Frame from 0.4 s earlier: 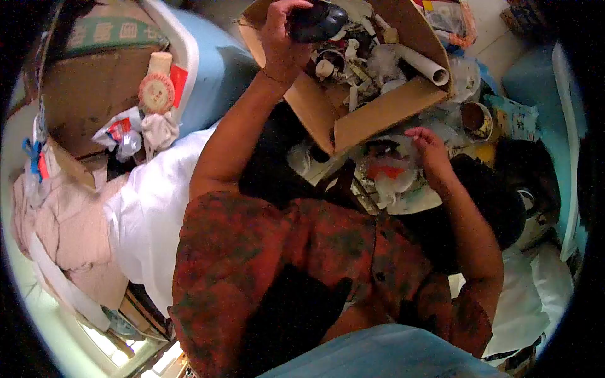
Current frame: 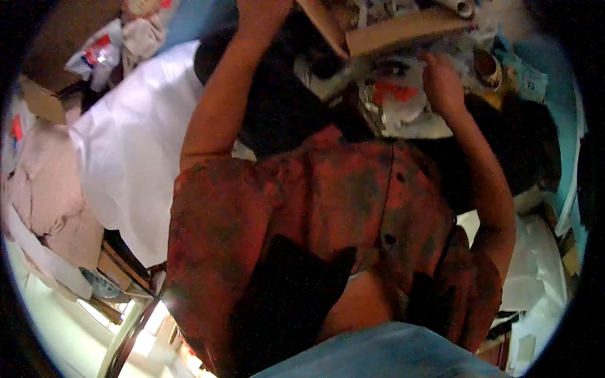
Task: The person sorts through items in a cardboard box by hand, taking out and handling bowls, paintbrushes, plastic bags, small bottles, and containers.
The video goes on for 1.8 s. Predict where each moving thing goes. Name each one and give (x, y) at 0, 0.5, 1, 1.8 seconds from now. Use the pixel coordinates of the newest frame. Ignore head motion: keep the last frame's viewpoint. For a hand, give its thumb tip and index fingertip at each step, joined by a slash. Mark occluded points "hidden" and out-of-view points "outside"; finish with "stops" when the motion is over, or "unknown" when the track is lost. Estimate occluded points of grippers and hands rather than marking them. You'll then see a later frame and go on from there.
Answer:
small glossy black bowl: outside (240, 39) (246, 16) (322, 29)
dark thick-rimmed pot: (324, 64) (324, 64) (330, 56) (358, 47)
left hand: outside (213, 22)/(252, 12) (218, 15)/outside (337, 52)/(322, 5)
right hand: (432, 72)/(429, 58) (346, 81)/(337, 64) (335, 79)/(323, 61) (356, 64)/(366, 14)

